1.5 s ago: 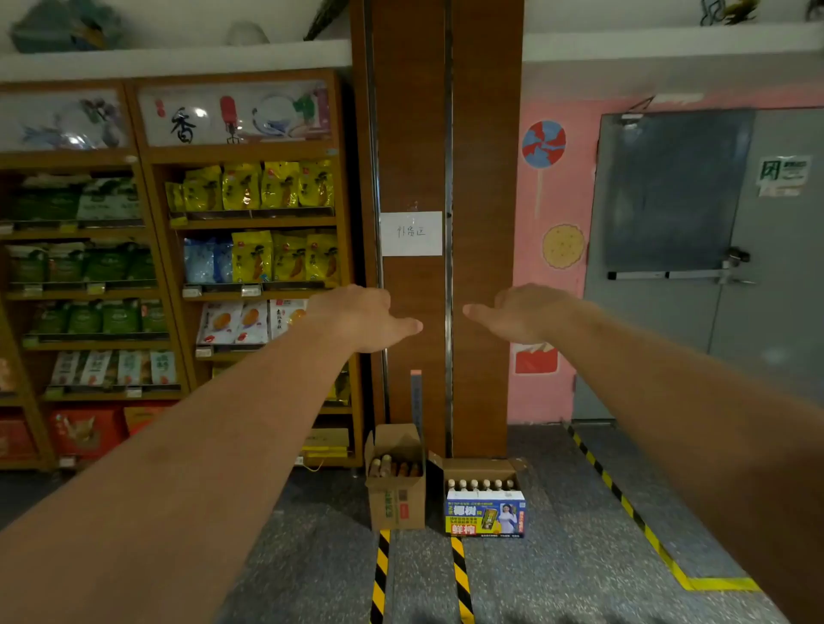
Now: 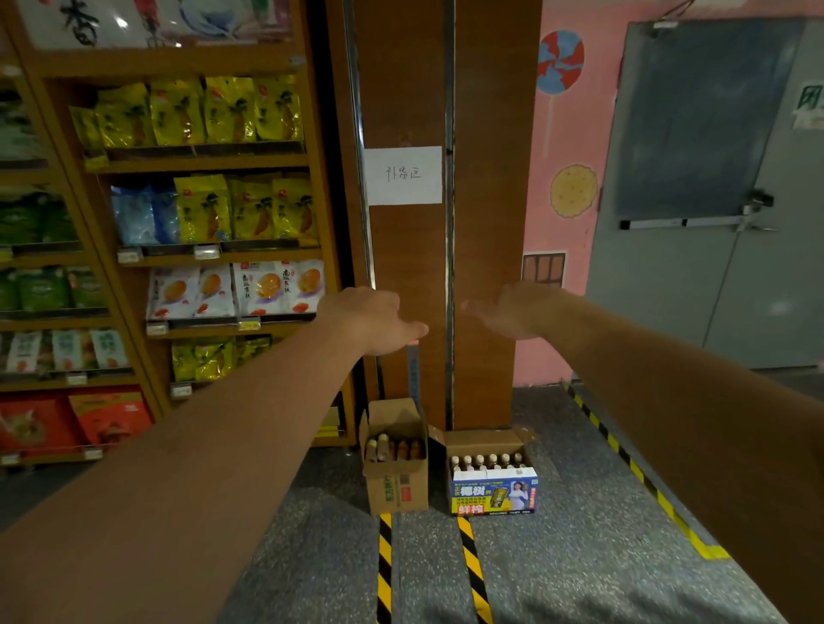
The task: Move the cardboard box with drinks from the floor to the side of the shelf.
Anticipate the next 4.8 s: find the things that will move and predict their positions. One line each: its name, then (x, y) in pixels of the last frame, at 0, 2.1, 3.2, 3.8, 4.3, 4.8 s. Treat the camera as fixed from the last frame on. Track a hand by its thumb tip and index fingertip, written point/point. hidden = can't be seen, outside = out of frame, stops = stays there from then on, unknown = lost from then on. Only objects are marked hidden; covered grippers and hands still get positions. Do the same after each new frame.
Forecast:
left hand: (429, 323)/(394, 310) (434, 262)/(415, 259) (405, 274)/(394, 275) (396, 376)/(386, 381) (394, 398)/(387, 401) (375, 430)/(366, 412)
right hand: (461, 298)/(493, 297) (457, 253)/(467, 259) (420, 271)/(433, 275) (414, 376)/(426, 380) (415, 395)/(422, 399) (423, 425)/(429, 421)

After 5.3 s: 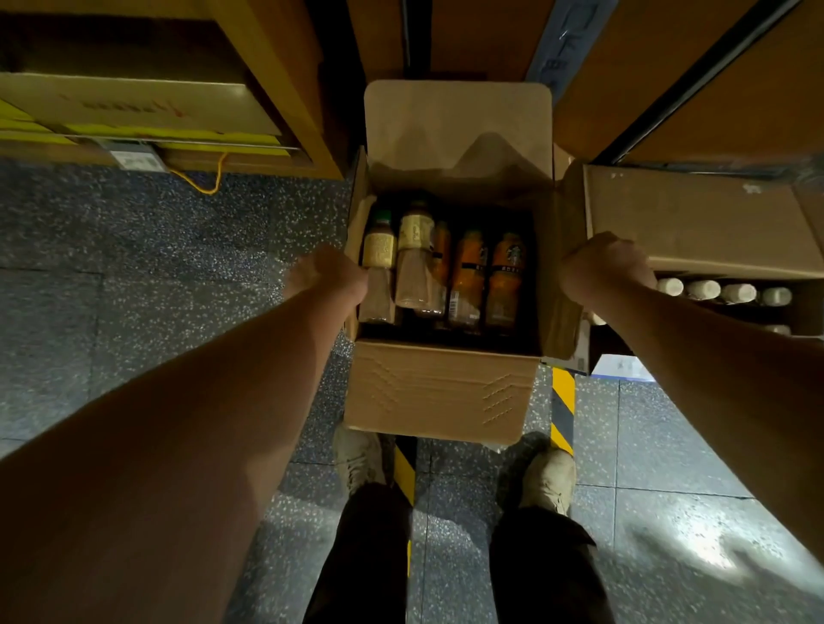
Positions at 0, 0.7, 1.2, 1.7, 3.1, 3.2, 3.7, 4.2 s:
brown cardboard box of coffee bottles: (451, 273) (431, 290) (286, 332) outside outside outside outside outside
left hand: (348, 263)/(341, 282) (303, 300)/(297, 314) (101, 419)/(111, 429) outside outside outside outside outside
right hand: (584, 256)/(600, 253) (562, 253)/(573, 265) (357, 230)/(387, 229) outside outside outside outside outside

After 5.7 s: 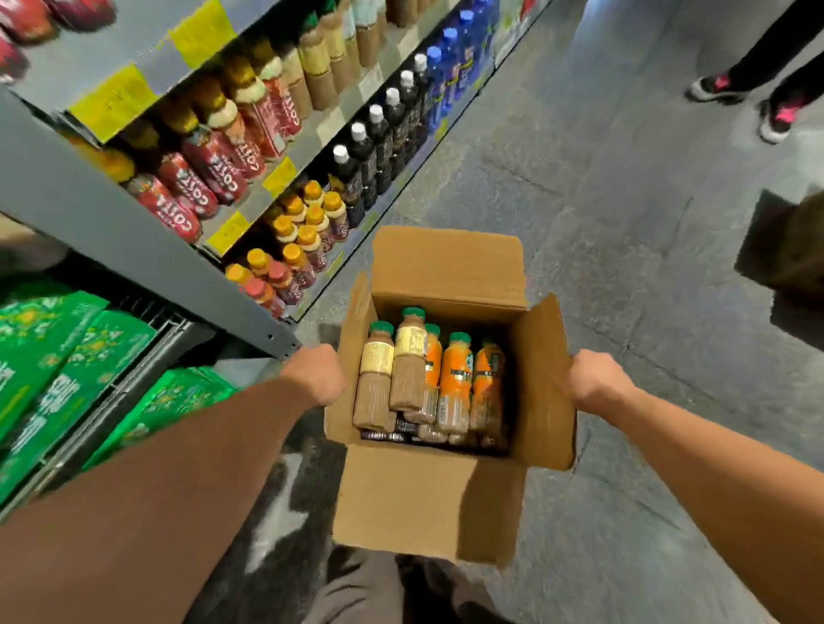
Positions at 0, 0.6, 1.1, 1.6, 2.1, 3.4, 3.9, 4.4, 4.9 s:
brown cardboard box of coffee bottles: (438, 386) (437, 251) (418, 256) (413, 270) (415, 276) (415, 276) hidden hidden hidden
left hand: (337, 373)/(329, 381) (364, 287)/(359, 297) (382, 302)/(385, 316) (379, 315)/(379, 330) (364, 290)/(362, 298) outside unknown
right hand: (575, 382)/(574, 394) (514, 204)/(519, 210) (462, 201)/(465, 202) (450, 216)/(455, 214) (440, 212)/(443, 206) (15, 326)/(42, 286) unknown

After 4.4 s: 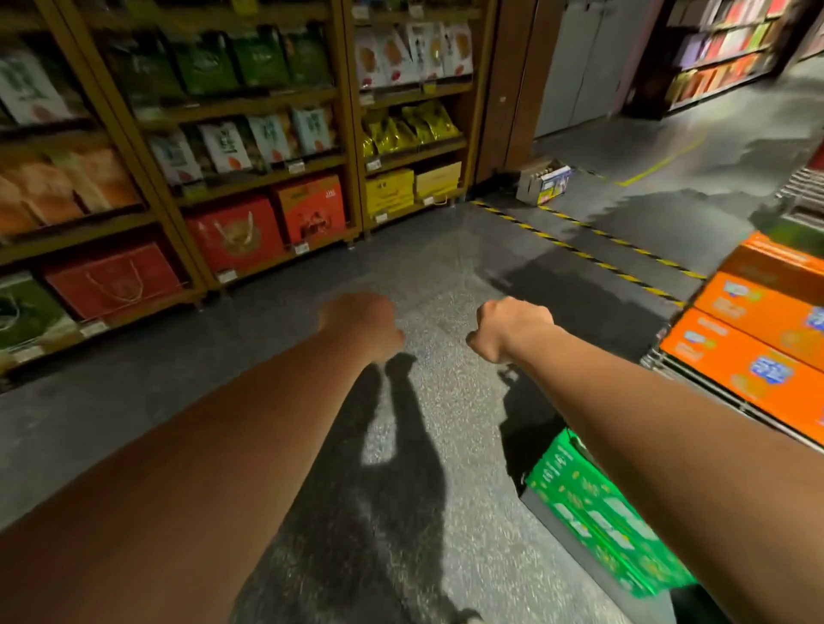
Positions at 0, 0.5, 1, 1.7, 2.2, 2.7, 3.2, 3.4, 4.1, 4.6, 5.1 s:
left hand: (391, 329)/(379, 333) (406, 181)/(396, 186) (434, 131)/(429, 131) (504, 92)/(498, 94) (537, 72)/(533, 75) (566, 66)/(562, 68) (573, 64)/(569, 68) (576, 66)/(573, 70) (566, 75)/(564, 79) (560, 101)/(557, 103) (555, 130)/(550, 133)
right hand: (478, 331)/(485, 331) (450, 186)/(460, 187) (469, 133)/(478, 136) (529, 94)/(533, 98) (555, 77)/(562, 79) (585, 69)/(586, 70) (592, 67)/(594, 71) (593, 68)/(594, 71) (582, 76)/(581, 79) (569, 99)/(567, 102) (564, 129)/(563, 133)

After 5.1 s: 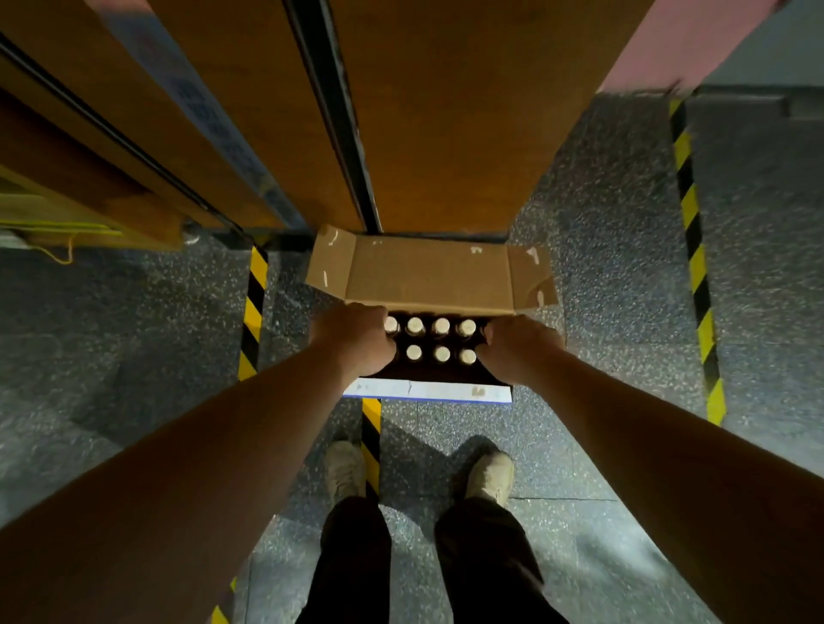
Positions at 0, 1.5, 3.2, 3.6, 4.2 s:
blue and white carton of white-capped bottles: (429, 342) (432, 347) (396, 355) (342, 342) (69, 434)
left hand: (391, 334)/(376, 324) (348, 358)/(339, 342) (284, 383)/(289, 388) unknown
right hand: (484, 340)/(493, 337) (507, 361)/(512, 360) (492, 368)/(489, 374) (438, 318)/(447, 320) (140, 339)/(163, 333)

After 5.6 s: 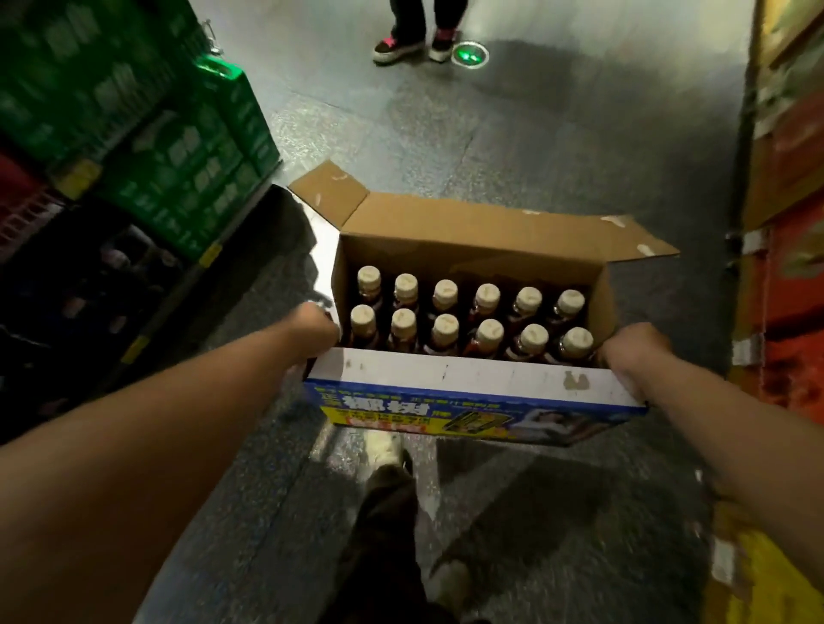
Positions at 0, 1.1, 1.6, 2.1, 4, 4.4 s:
blue and white carton of white-capped bottles: (466, 335) outside outside outside outside outside
left hand: (329, 334)/(331, 336) outside outside outside outside outside
right hand: (608, 355)/(612, 355) outside outside outside outside outside

